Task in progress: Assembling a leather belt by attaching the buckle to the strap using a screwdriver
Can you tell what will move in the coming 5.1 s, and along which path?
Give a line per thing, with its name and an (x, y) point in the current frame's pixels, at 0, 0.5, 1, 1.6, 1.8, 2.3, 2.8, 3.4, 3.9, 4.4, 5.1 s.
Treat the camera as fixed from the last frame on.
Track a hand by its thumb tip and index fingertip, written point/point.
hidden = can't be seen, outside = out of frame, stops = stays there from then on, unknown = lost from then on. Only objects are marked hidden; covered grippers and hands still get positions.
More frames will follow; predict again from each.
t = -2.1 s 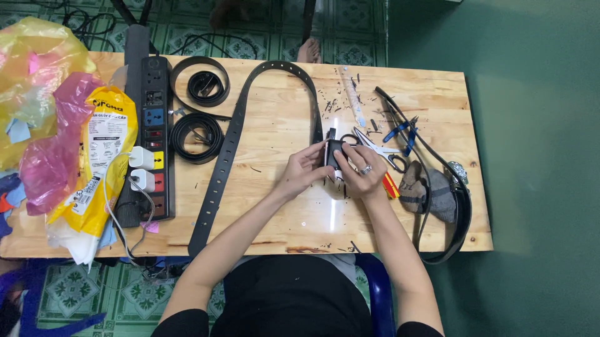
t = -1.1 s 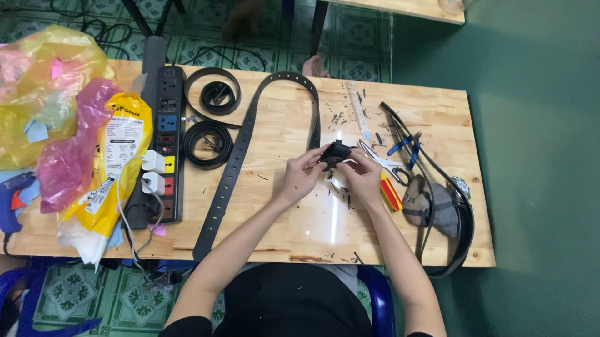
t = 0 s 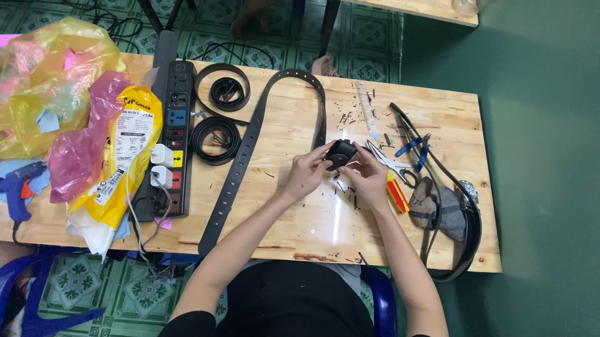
black perforated leather belt with buckle: (340, 153) (345, 157) (342, 164) (342, 168) (342, 168) (338, 158) (341, 159) (343, 157) (341, 160) (338, 159) (340, 165)
left hand: (331, 160)/(336, 141) (333, 161)/(337, 148) (331, 162)/(328, 166) (335, 167)/(340, 165) (331, 160)/(341, 162) (338, 172)/(333, 142) (342, 176)/(339, 145) (338, 166)/(337, 149) (340, 170)/(338, 150) (338, 166)/(335, 150) (347, 185)/(342, 144)
right hand: (340, 170)/(356, 142) (337, 168)/(349, 153) (340, 167)/(349, 160) (344, 169)/(346, 165) (352, 172)/(347, 170) (355, 163)/(346, 154) (345, 171)/(347, 150) (341, 166)/(351, 150) (341, 170)/(354, 152) (342, 165)/(352, 154) (352, 168)/(346, 167)

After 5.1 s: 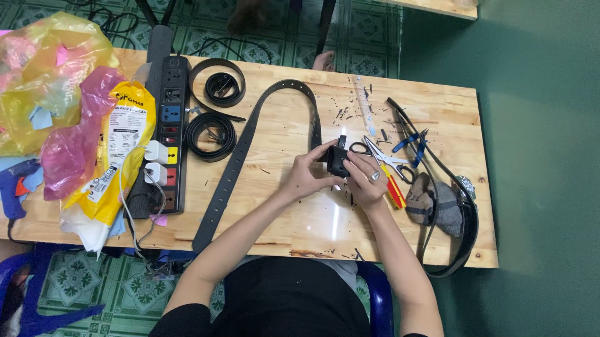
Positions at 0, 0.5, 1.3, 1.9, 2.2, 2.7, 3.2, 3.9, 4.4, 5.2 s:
left hand: (344, 182)/(338, 140) (344, 186)/(336, 147) (331, 162)/(331, 141) (330, 163)/(331, 142) (329, 162)/(331, 145) (325, 163)/(333, 143) (324, 164)/(340, 150) (329, 166)/(341, 152) (325, 167)/(341, 153) (317, 157)/(338, 147)
right hand: (348, 164)/(342, 163) (333, 180)/(337, 167) (324, 168)/(337, 148) (326, 169)/(335, 151) (325, 167)/(334, 151) (335, 160)/(341, 147) (327, 165)/(339, 143) (332, 161)/(342, 146) (337, 158)/(341, 147) (338, 161)/(345, 146)

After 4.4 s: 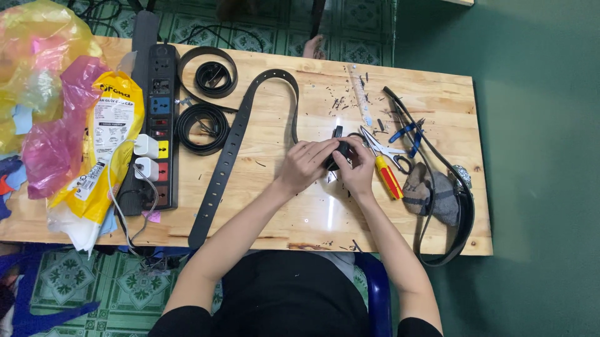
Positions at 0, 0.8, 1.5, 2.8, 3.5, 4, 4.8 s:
left hand: (322, 159)/(339, 144) (314, 149)/(335, 139) (323, 152)/(332, 139) (334, 160)/(331, 138) (335, 160)/(335, 138) (330, 154)/(335, 141) (328, 151)/(334, 137)
right hand: (334, 150)/(338, 138) (336, 152)/(342, 137) (338, 149)/(341, 137) (332, 149)/(355, 141) (338, 145)/(355, 145) (343, 145)/(357, 148) (328, 151)/(356, 153)

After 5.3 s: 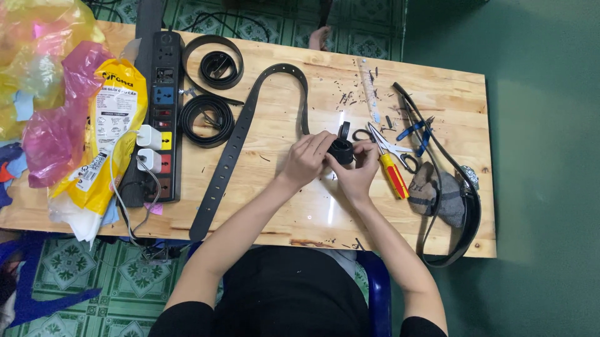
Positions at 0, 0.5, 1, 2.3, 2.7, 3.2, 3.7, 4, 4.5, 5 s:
black perforated leather belt with buckle: (340, 152) (326, 139) (330, 144) (339, 141) (342, 143) (336, 148) (333, 146) (337, 144) (335, 141) (335, 137)
left hand: (326, 145)/(337, 136) (334, 156)/(323, 129) (347, 163)/(337, 129) (329, 145)/(333, 135) (330, 149)/(332, 133) (333, 157)/(332, 134) (330, 161)/(328, 137) (334, 156)/(337, 122) (328, 152)/(335, 136) (317, 146)/(326, 132)
right hand: (326, 153)/(359, 153) (344, 157)/(343, 145) (338, 154)/(342, 149) (343, 149)/(343, 149) (351, 155)/(357, 151) (342, 160)/(350, 151) (341, 158)/(348, 148) (345, 151)/(350, 158) (338, 152)/(344, 157) (346, 151)/(348, 151)

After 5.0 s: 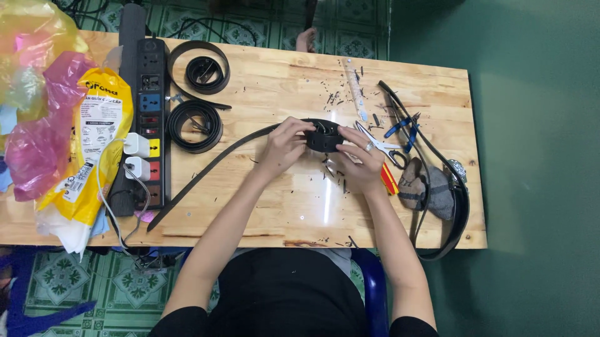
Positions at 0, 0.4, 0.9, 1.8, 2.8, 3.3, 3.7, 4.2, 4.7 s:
black perforated leather belt with buckle: (322, 136) (323, 145) (323, 140) (322, 137) (322, 136) (319, 136) (328, 133) (324, 148) (328, 144)
left hand: (306, 145)/(313, 131) (318, 151)/(318, 132) (318, 155)/(317, 126) (310, 140)/(318, 132) (325, 151)/(319, 133) (322, 153)/(313, 134) (329, 159)/(308, 111) (324, 154)/(318, 152) (324, 151)/(314, 145)
right hand: (333, 149)/(335, 149) (329, 154)/(335, 149) (331, 151)/(338, 146) (327, 147)/(328, 151) (329, 153)/(339, 142) (328, 152)/(339, 144) (339, 147)/(347, 142) (328, 154)/(327, 156) (337, 152)/(345, 146)

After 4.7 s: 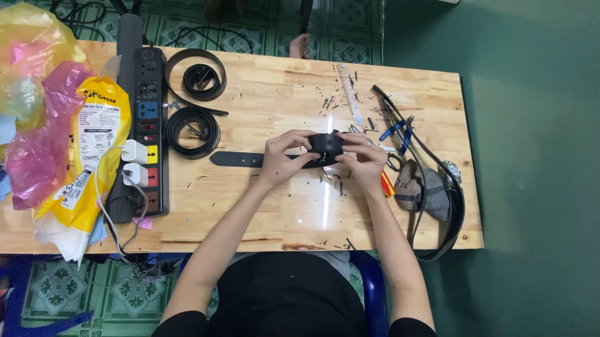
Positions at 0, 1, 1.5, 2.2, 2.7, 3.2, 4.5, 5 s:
black perforated leather belt with buckle: (324, 148) (313, 136) (310, 143) (304, 150) (298, 148) (299, 148) (313, 138) (325, 144)
left hand: (320, 155)/(311, 149) (310, 143)/(302, 125) (321, 159)/(304, 121) (319, 164)/(313, 139) (318, 152)/(307, 130) (312, 147)/(299, 131) (318, 152)/(316, 154) (315, 152)/(306, 149)
right hand: (333, 155)/(341, 149) (326, 154)/(333, 147) (323, 153)/(331, 141) (319, 156)/(321, 152) (309, 164)/(319, 157) (307, 165)/(318, 156) (319, 161)/(320, 162) (339, 149)/(339, 149)

